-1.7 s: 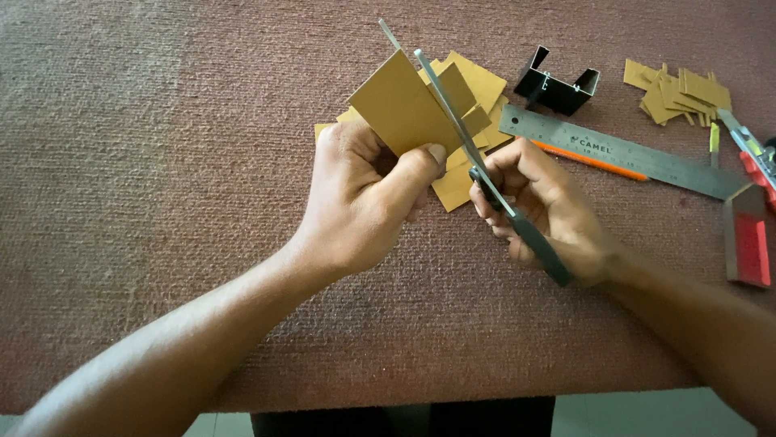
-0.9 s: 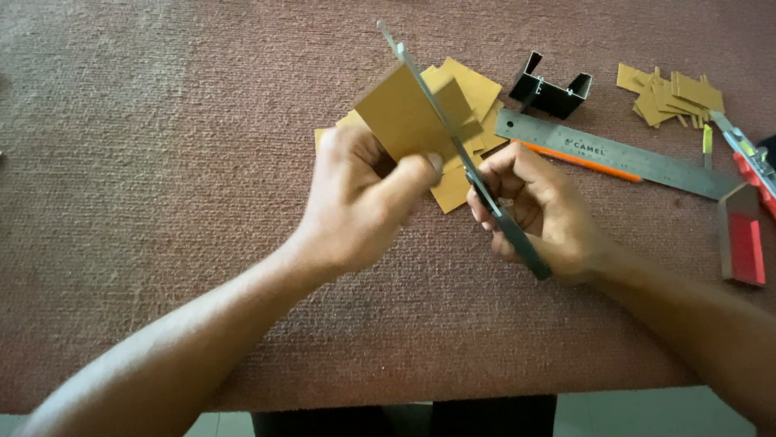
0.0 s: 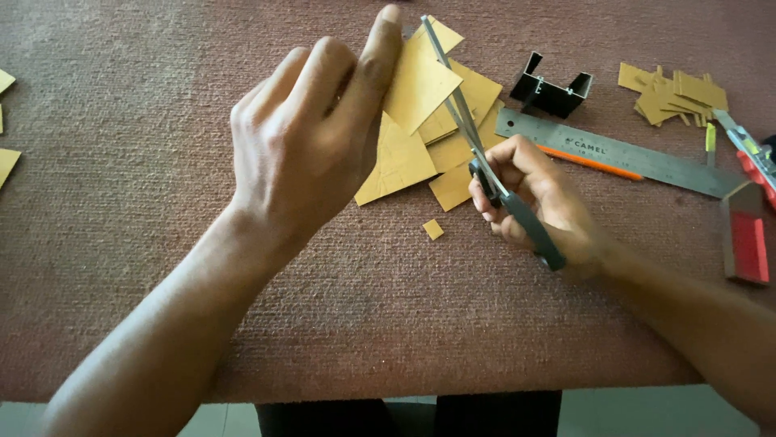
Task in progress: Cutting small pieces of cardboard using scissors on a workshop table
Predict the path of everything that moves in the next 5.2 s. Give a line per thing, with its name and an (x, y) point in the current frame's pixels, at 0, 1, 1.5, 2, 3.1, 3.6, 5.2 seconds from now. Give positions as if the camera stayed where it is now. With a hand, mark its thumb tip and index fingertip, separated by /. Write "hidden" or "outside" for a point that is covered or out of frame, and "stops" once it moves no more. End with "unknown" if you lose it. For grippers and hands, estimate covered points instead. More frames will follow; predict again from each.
black-handled scissors: (483, 164) (469, 165) (480, 173) (474, 170) (484, 164) (550, 109) (455, 169)
small tabbed cardboard piece: (420, 79) (409, 120) (439, 154) (436, 150) (431, 145) (429, 74) (586, 193)
stack of cardboard sheets: (418, 140) (418, 140) (418, 140) (418, 140) (418, 140) (418, 140) (404, 151)
left hand: (372, 49)/(390, 8) (407, 109)/(365, 88) (433, 130)/(407, 120) (430, 125)/(405, 119) (429, 120)/(397, 110) (398, 84)/(413, 127) (376, 219)/(367, 111)
right hand: (491, 209)/(483, 183) (481, 221)/(475, 187) (480, 222)/(479, 187) (481, 223)/(476, 185) (481, 217)/(480, 171) (527, 138)/(551, 117) (585, 164)/(578, 166)

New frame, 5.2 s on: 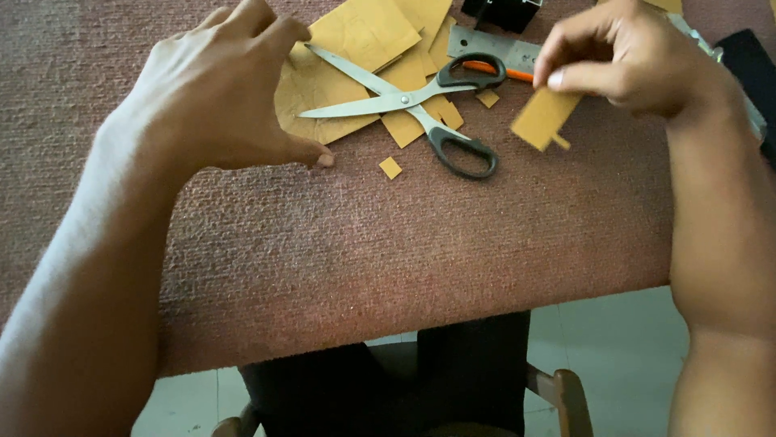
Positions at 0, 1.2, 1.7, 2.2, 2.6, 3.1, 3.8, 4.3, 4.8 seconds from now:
black-handled scissors: (407, 100) hidden hidden (559, 47) (470, 83) (463, 101) (475, 85) (467, 81) (462, 75)
small tabbed cardboard piece: (546, 114) (532, 126) (532, 126) (532, 126) hidden hidden hidden hidden hidden
pencil-marked cardboard sheet: (364, 34) (395, 86) (394, 90) (358, 34) (355, 13) outside outside outside outside
small tabbed cardboard piece: (412, 121) (448, 142) (448, 176) stops
stack of cardboard sheets: (346, 79) (435, 43) (383, 81) stops
left hand: (329, 164)/(300, 38) (378, 82)/(365, 69) (356, 88)/(379, 69) (325, 13)/(296, 30) outside/(345, 3) (367, 33)/(385, 40) (369, 39)/(391, 65) (363, 30)/(375, 67) (356, 23)/(359, 79)

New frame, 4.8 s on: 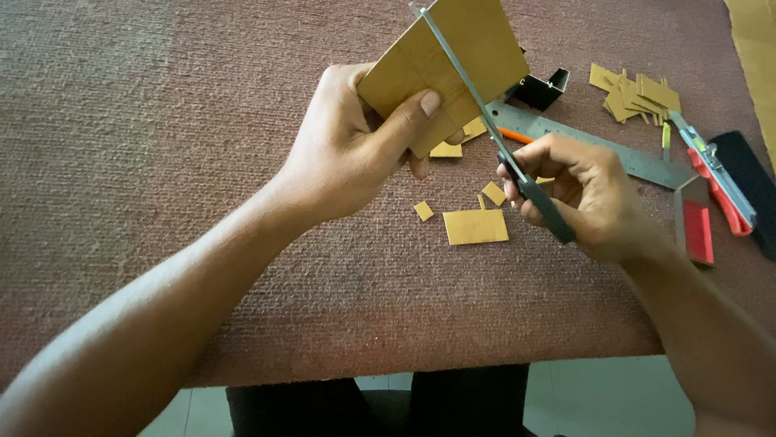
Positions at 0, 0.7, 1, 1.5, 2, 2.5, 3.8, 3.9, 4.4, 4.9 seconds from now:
black-handled scissors: (501, 143) (498, 146) (496, 144) (497, 151) (499, 137) (490, 160) (491, 170) stops
pencil-marked cardboard sheet: (444, 69) (452, 81) (450, 80) (466, 104) (471, 93) (467, 73) (481, 98) (480, 98) (483, 94) (481, 89)
left hand: (439, 96)/(427, 138) (445, 111)/(452, 123) (445, 114)/(452, 125) (458, 134)/(464, 169) (467, 150)/(468, 162) (434, 82)/(428, 39) (429, 130)/(482, 21) (442, 120)/(477, 21) (440, 116)/(472, 20) (425, 117)/outside
right hand: (518, 202)/(506, 179) (512, 202)/(499, 176) (506, 198)/(499, 178) (509, 207)/(494, 180) (504, 197)/(499, 175) (566, 217)/(485, 200) (509, 212)/(489, 201) (502, 205)/(486, 199) (520, 206)/(490, 202) (506, 218)/(492, 201)

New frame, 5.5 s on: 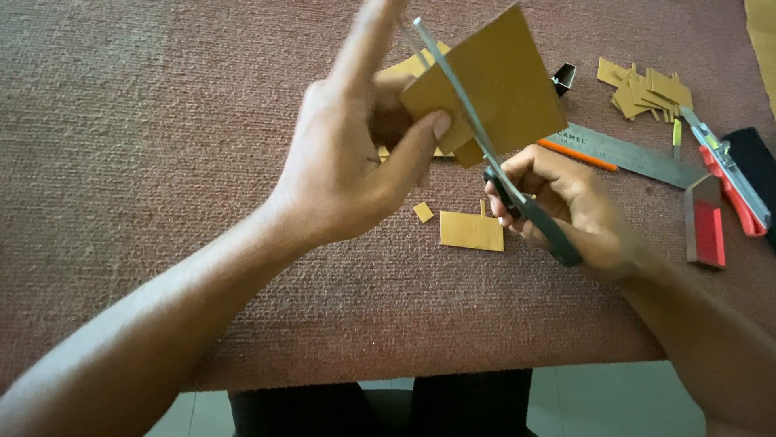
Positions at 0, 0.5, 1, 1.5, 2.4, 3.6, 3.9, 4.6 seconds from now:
black-handled scissors: (491, 160) (492, 157) (496, 165) (492, 162) (488, 158) (504, 145) (501, 149) (488, 158)
pencil-marked cardboard sheet: (487, 87) (488, 91) (487, 90) (483, 89) (481, 88) (448, 68) (444, 59) (444, 78)
left hand: (433, 120)/outside (450, 127)/(448, 161) (450, 125)/(444, 162) (448, 124)/(448, 160) (420, 81)/(430, 122) (439, 137)/(442, 157) (439, 120)/(449, 138) (449, 136)/(443, 176)
right hand: (510, 221)/(494, 196) (508, 211)/(497, 192) (502, 200)/(490, 191) (506, 218)/(493, 190) (503, 212)/(494, 197) (522, 196)/(501, 174) (529, 204)/(498, 179) (507, 219)/(492, 183)

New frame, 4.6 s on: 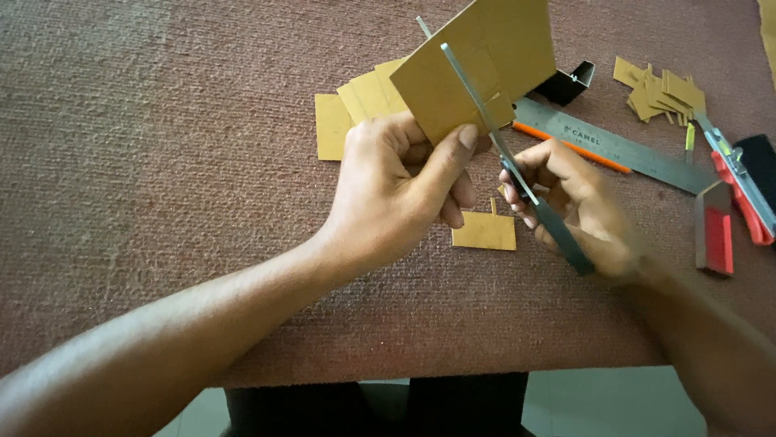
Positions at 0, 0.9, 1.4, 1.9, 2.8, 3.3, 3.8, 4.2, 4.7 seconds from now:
black-handled scissors: (506, 154) (508, 158) (503, 154) (502, 153) (507, 164) (507, 164) (510, 160) (578, 106) (512, 154)
pencil-marked cardboard sheet: (475, 67) (473, 73) (468, 70) (471, 69) (498, 86) (499, 89) (494, 78) (415, 35) (425, 68)
left hand: (476, 130)/(466, 172) (475, 135)/(474, 185) (468, 132)/(467, 181) (471, 131)/(470, 187) (495, 163)/(478, 215) (495, 167)/(495, 199) (492, 152)/(479, 192) (401, 62)/(395, 90) (415, 41)/(398, 51)
right hand: (524, 219)/(507, 181) (524, 219)/(510, 182) (528, 220)/(510, 186) (521, 218)/(513, 188) (514, 235)/(512, 190) (528, 247)/(510, 184) (524, 200)/(504, 162) (579, 162)/(563, 116) (548, 210)/(516, 180)

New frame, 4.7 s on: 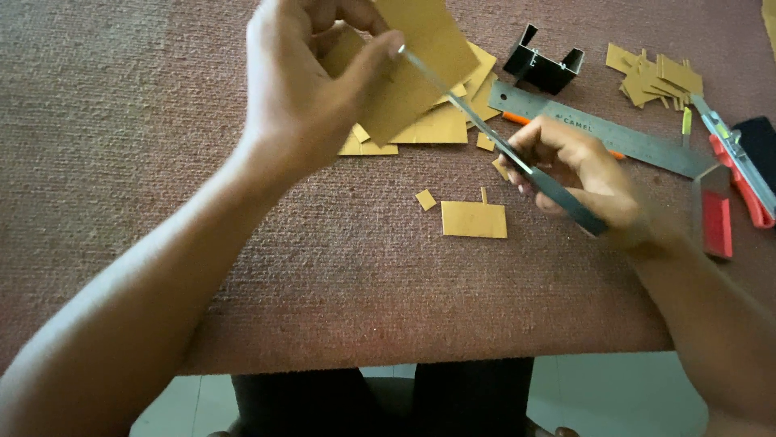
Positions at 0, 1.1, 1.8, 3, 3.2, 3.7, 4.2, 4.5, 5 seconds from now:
pencil-marked cardboard sheet: (406, 63) (442, 72) (446, 70) (435, 66) (441, 79) (444, 97) (443, 99) (455, 119) (453, 118)
left hand: (396, 37)/(379, 48) (435, 95)/outside (436, 98)/outside (437, 83)/outside (440, 109)/outside (442, 125)/(464, 3) (446, 126)/(467, 7) (453, 142)/(478, 26) (455, 142)/(476, 24)
right hand: (535, 198)/(505, 170) (566, 194)/(518, 168) (540, 198)/(513, 175) (516, 198)/(508, 180) (515, 200)/(509, 182) (515, 204)/(504, 183) (511, 202)/(505, 184) stops

